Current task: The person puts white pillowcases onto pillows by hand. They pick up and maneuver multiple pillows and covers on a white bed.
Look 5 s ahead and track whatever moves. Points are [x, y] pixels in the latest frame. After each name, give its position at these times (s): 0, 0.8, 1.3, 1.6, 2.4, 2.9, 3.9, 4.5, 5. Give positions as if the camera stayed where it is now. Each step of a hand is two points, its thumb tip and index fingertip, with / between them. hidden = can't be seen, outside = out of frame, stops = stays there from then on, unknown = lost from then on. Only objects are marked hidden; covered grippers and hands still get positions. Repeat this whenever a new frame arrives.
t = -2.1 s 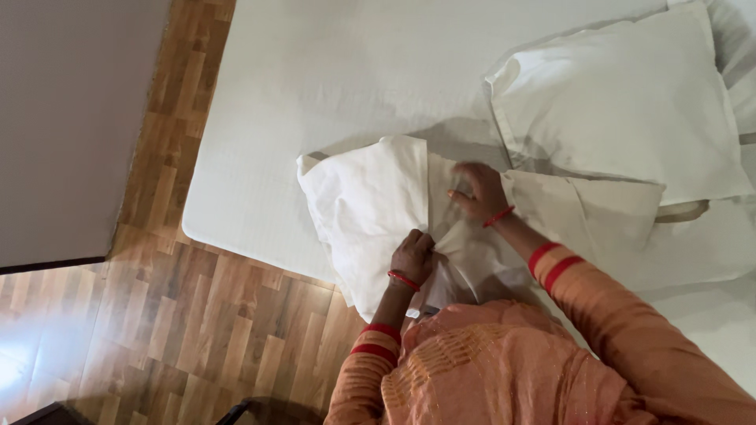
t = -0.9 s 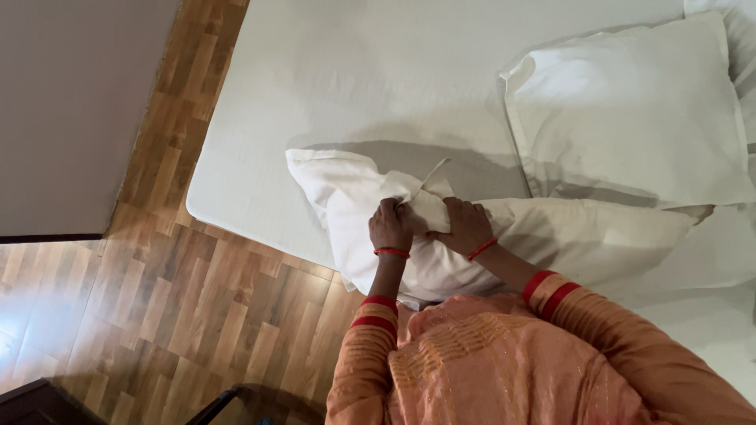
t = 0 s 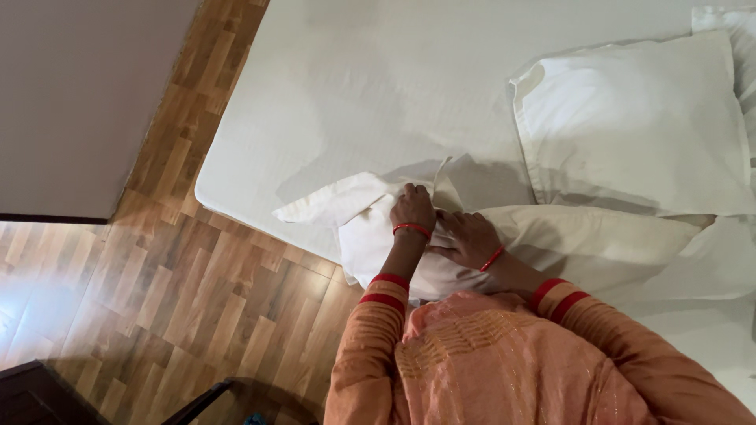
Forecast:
pillow in cream-white pillowcase: [490, 244] [480, 247] [472, 249] [468, 241] [470, 241] [474, 233] [625, 255] [696, 239] [712, 233]
left hand: [429, 200]/[419, 196] [459, 227]/[453, 228] [448, 261]/[421, 241] [437, 258]/[430, 257] [405, 269]/[395, 269] [395, 272]/[386, 268] [457, 220]/[452, 220] [549, 227]/[546, 220] [565, 257]/[565, 249]
right hand: [432, 249]/[438, 209] [447, 255]/[448, 235] [446, 253]/[446, 217] [454, 275]/[450, 240] [459, 260]/[463, 255] [473, 238]/[478, 234] [651, 244]/[654, 242] [734, 244]/[742, 236] [620, 274]/[636, 241]

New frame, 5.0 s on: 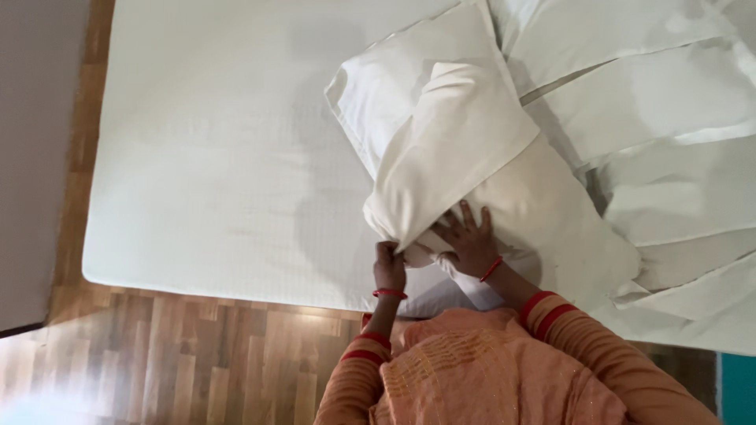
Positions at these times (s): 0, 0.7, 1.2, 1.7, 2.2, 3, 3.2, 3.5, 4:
pillow in cream-white pillowcase: [490, 195] [488, 190] [492, 203] [480, 202] [477, 209] [488, 224] [493, 226] [499, 234] [501, 245]
left hand: [400, 253]/[398, 246] [428, 237]/[411, 226] [428, 253]/[424, 244] [435, 238]/[421, 218] [421, 247]/[423, 236] [445, 246]/[444, 236] [454, 237]/[450, 225] [489, 214]/[483, 196] [505, 219]/[499, 218]
right hand: [435, 254]/[432, 222] [478, 231]/[476, 201] [484, 243]/[481, 235] [484, 209]/[507, 173] [473, 227]/[490, 192] [478, 218]/[500, 173] [470, 223]/[495, 185] [477, 226]/[491, 196] [496, 220]/[501, 213]

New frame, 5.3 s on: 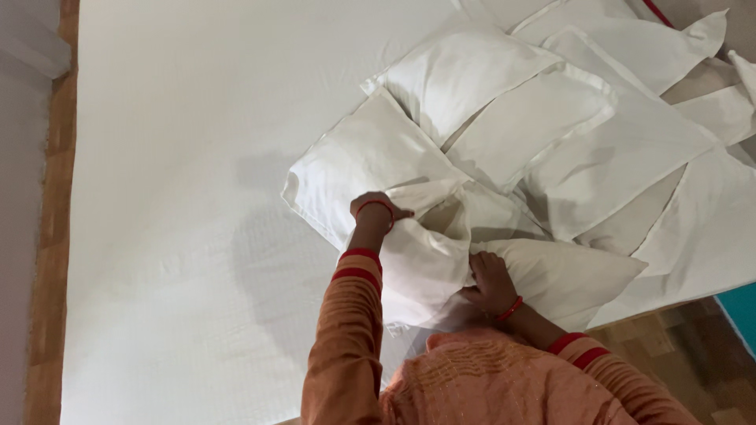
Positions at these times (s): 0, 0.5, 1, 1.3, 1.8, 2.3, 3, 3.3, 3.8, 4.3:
pillow in cream-white pillowcase: [484, 272] [478, 267] [464, 264] [467, 264] [471, 263] [472, 264] [474, 270] stops
left hand: [414, 212]/[386, 214] [338, 202]/[348, 202] [418, 256]/[393, 241] [438, 258]/[426, 255] [459, 259]/[450, 257] [475, 264]/[473, 255] [478, 252]/[470, 244] [483, 266]/[482, 255] [381, 225]/[387, 216] [376, 238]/[372, 233]
right hand: [462, 289]/[466, 259] [465, 282]/[469, 251] [462, 265]/[468, 234] [463, 264]/[473, 234] [478, 267]/[476, 237] [472, 275]/[474, 252] [471, 286]/[471, 262] [468, 286]/[471, 267] [466, 292]/[466, 261] [464, 293]/[466, 259]

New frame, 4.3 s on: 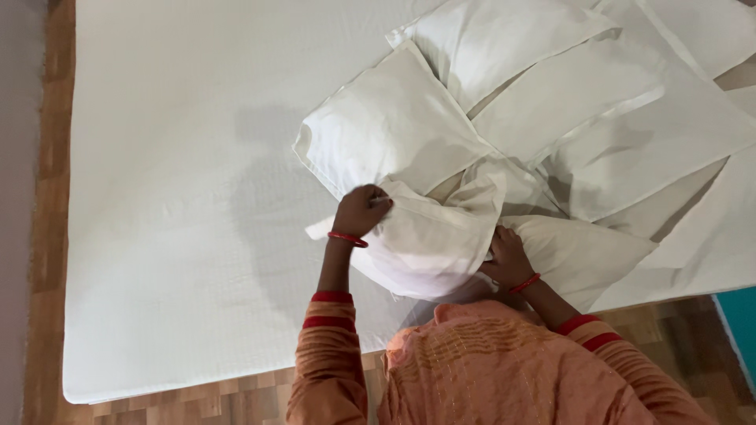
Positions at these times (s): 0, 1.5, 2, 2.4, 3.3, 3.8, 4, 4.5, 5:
pillow in cream-white pillowcase: [484, 248] [480, 249] [468, 232] [474, 230] [469, 237] [469, 233] [477, 231] [489, 189] [465, 226]
left hand: [388, 202]/[384, 196] [430, 261]/[412, 254] [478, 255]/[470, 248] [446, 272]/[424, 252] [423, 291]/[415, 279] [414, 279]/[386, 284] [413, 259]/[395, 263] [426, 226]/[399, 204] [382, 224]/[377, 212]
right hand: [472, 265]/[478, 231] [481, 249]/[482, 239] [518, 207]/[511, 199] [490, 228]/[512, 201] [486, 287]/[489, 268] [510, 263]/[513, 258] [516, 239]/[523, 240] [598, 186]/[599, 184] [547, 238]/[542, 237]

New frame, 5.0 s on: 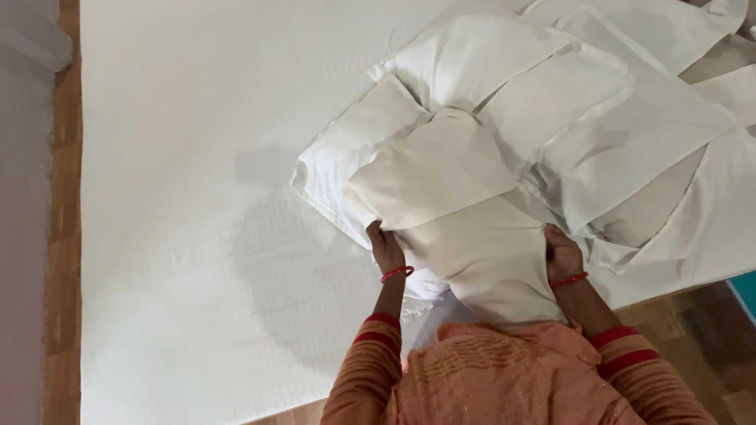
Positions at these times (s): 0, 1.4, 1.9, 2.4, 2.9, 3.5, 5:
pillow in cream-white pillowcase: [467, 224] [478, 193] [469, 191] [481, 199] [485, 204] [488, 227] [485, 247]
left hand: [389, 232]/[383, 221] [476, 240]/[468, 229] [456, 228]/[447, 221] [473, 249]/[465, 238] [459, 250]/[453, 250] [476, 278]/[460, 262] [439, 252]/[440, 240]
right hand: [546, 226]/[541, 226] [437, 219]/[436, 206] [424, 221]/[423, 207] [421, 224]/[419, 212] [444, 241]/[438, 227] [499, 233]/[496, 220] [474, 294]/[476, 288]

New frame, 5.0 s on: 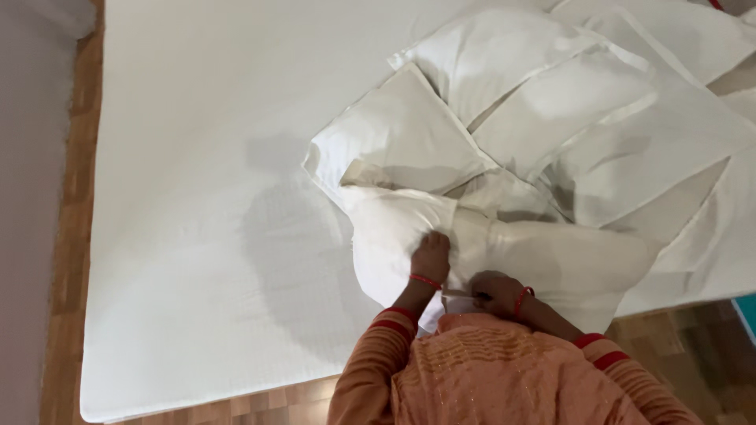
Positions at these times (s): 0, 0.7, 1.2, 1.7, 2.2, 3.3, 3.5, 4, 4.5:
pillow in cream-white pillowcase: [490, 254] [470, 263] [473, 266] [477, 259] [476, 257] [466, 221] [467, 213] [467, 223] [465, 209]
left hand: [443, 254]/[445, 242] [403, 248]/[398, 234] [376, 212]/[379, 209] [422, 226]/[422, 211] [467, 247]/[450, 227] [500, 232]/[500, 215] [473, 243]/[456, 222] [479, 245]/[479, 240] [437, 256]/[436, 248]
right hand: [475, 300]/[477, 294] [463, 264]/[475, 227] [466, 267]/[475, 234] [470, 262]/[487, 227] [473, 273]/[475, 231] [512, 206]/[497, 210] [502, 212]/[508, 213] [493, 236]/[507, 214] [473, 259]/[474, 228]

